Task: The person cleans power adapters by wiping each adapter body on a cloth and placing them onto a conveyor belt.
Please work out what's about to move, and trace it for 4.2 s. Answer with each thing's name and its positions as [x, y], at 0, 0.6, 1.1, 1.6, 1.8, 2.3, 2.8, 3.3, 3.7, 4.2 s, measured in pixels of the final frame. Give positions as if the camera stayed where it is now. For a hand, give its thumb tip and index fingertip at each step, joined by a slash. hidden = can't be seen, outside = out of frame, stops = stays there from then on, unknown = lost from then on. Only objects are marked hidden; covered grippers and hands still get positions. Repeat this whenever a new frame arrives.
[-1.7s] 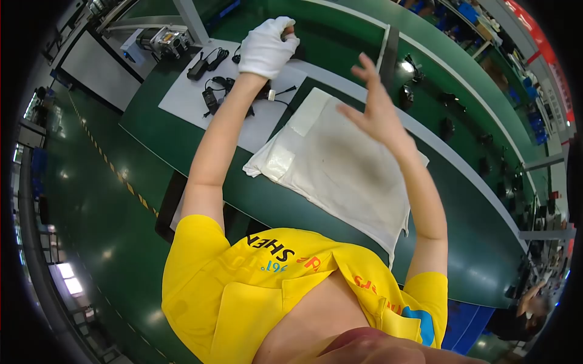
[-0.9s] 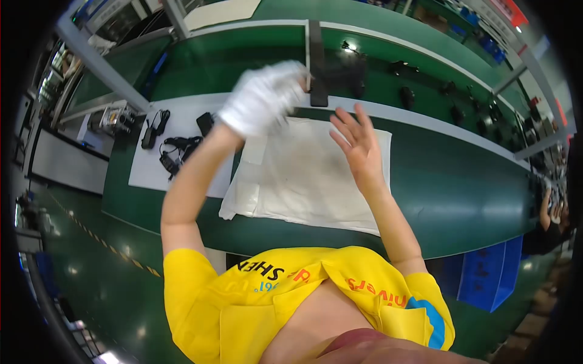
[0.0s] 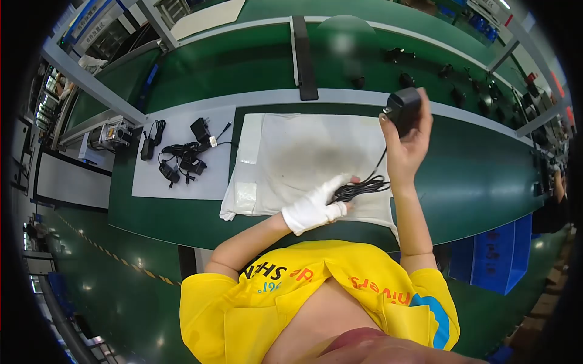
black power adapter with cable: [404, 109] [339, 147] [405, 89] [507, 160] [551, 219] [363, 47] [352, 75] stops
black power adapter with cable: [200, 129] [200, 129] [200, 129] [200, 129] [200, 129] [200, 129] [199, 131] [239, 171] [316, 185] [318, 170]
left hand: [350, 208]/[357, 182] [338, 221]/[354, 208] [346, 228]/[365, 220] [378, 278]/[390, 277] [365, 276]/[377, 277] [226, 136]/[211, 121] [199, 153]/[190, 137] [236, 141]/[236, 128] [313, 192]/[315, 181] [295, 184]/[303, 178]
right hand: [382, 123]/[413, 100] [340, 161]/[336, 140] [407, 98]/[406, 76] unknown

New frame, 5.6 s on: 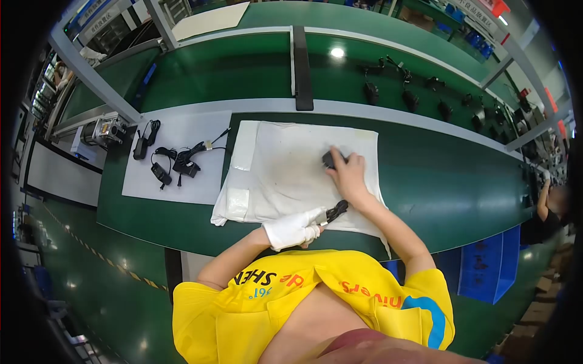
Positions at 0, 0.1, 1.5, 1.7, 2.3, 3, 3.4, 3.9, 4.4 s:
black power adapter with cable: [332, 160] [335, 156] [506, 245] [419, 161] [357, 33] [327, 84] [343, 88] stops
black power adapter with cable: [161, 174] [161, 174] [161, 174] [161, 174] [161, 174] [147, 172] [258, 162] [389, 114] [388, 148]
left hand: [318, 237]/[329, 219] [318, 239]/[331, 219] [333, 258]/[345, 257] [269, 192]/[279, 188] [232, 161]/[215, 138] [157, 172]/[147, 170] [258, 174]/[239, 147] [321, 216]/[337, 201] [327, 225]/[333, 222]
right hand: [334, 171]/[336, 144] [334, 171]/[336, 145] [513, 246]/[532, 224] [414, 177]/[422, 149] [356, 27]/[364, 22] [315, 91]/[336, 70] [262, 174]/[230, 126] [397, 112]/[389, 98] [358, 159]/[396, 129]

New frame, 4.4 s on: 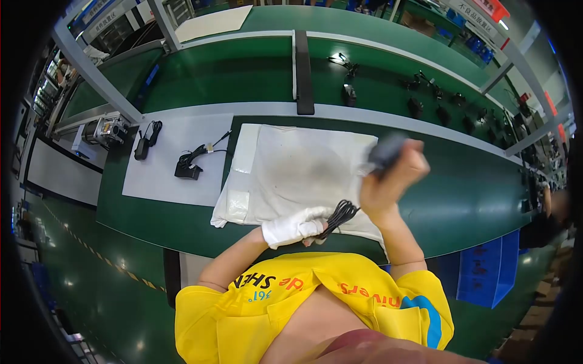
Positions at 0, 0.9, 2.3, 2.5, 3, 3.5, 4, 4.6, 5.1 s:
black power adapter with cable: [386, 153] [336, 156] hidden hidden [387, 100] [329, 38] [324, 85] [344, 89] [344, 89]
left hand: [327, 227]/[333, 224] [307, 246]/[322, 223] [333, 258]/[358, 252] [333, 257]/[355, 252] [282, 181]/[290, 173] [208, 175]/[202, 160] [204, 186]/[198, 171] [236, 181]/[234, 165] [223, 178]/[215, 161]
right hand: [357, 163]/[394, 134] [340, 163]/[347, 139] [515, 305]/[536, 293] [511, 288]/[534, 278] [407, 125]/[419, 92] [335, 17]/[335, 28] [325, 84]/[340, 80] [387, 120]/[400, 117] [392, 119]/[402, 117]

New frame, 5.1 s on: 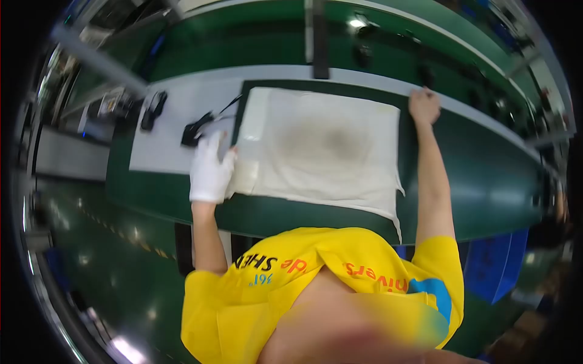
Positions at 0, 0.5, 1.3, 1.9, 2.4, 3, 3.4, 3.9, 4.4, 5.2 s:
black power adapter with cable: [191, 136] [183, 130] [326, 162] [397, 134] [465, 127] [341, 128] [334, 124] [417, 77] hidden hidden
left hand: [230, 150]/[221, 132] [188, 134]/[184, 128] [307, 183]/[298, 184] [327, 221]/[341, 171] [323, 199]/[336, 165] [319, 209]/[329, 203] [317, 213]/[333, 209] [328, 224]/[354, 215] [359, 265]/[378, 273] [340, 254]/[364, 259]
right hand: [415, 91]/[425, 90] [388, 97]/[400, 83] [340, 143]/[328, 135] [381, 135]/[382, 115] [455, 122]/[456, 107] [337, 142]/[338, 117] [331, 138]/[331, 112] [433, 96]/[418, 69] outside outside/[486, 359]

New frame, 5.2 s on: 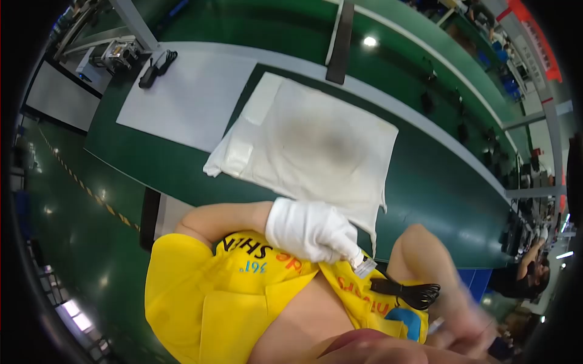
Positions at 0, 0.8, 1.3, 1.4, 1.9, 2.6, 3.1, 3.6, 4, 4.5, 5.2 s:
black power adapter with cable: hidden [454, 10] [389, 71] [389, 73] [406, 86] stops
black power adapter with cable: [148, 77] [148, 77] [148, 77] [148, 77] [148, 77] [246, 28] [414, 134] [427, 131] [492, 207] [384, 136] [435, 115]
left hand: [335, 261]/[362, 270] [292, 200]/[307, 177] [278, 201]/[287, 181] [280, 200]/[290, 180] [204, 84]/[201, 72] [256, 41]/[237, 15] [332, 221]/[351, 160] [334, 200]/[340, 189] [327, 215]/[344, 212] [311, 224]/[323, 224] [321, 224]/[331, 220]
right hand: outside [444, 5]/[469, 19] [383, 79]/[396, 81] [383, 81]/[397, 84] [382, 98]/[406, 92] [380, 127]/[411, 99] [388, 136]/[401, 93] [444, 132]/[435, 120] [495, 225]/[522, 204] [363, 141]/[390, 120] [416, 129]/[433, 113]

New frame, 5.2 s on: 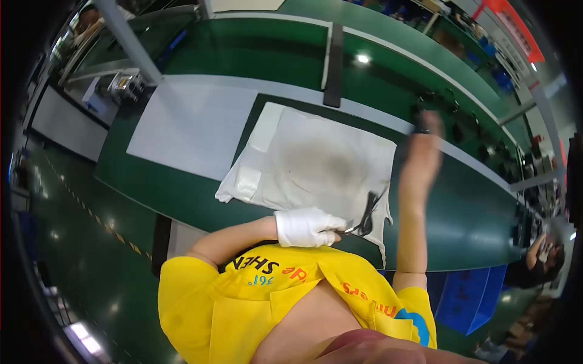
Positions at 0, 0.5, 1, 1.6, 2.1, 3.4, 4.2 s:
black power adapter with cable: [425, 125] hidden hidden [521, 294] [490, 318] [424, 57] [393, 103]
left hand: [332, 239]/[341, 234] [372, 262]/[386, 259] [365, 262]/[378, 256] [361, 258]/[372, 252] [361, 254]/[371, 248] [316, 224]/[328, 213] [324, 232]/[333, 220]
right hand: [410, 140]/[424, 123] [511, 320]/[527, 313] [517, 332]/[524, 328] [485, 341]/[494, 333] [546, 270]/[545, 235] [410, 57]/[434, 48] [384, 103]/[399, 103]

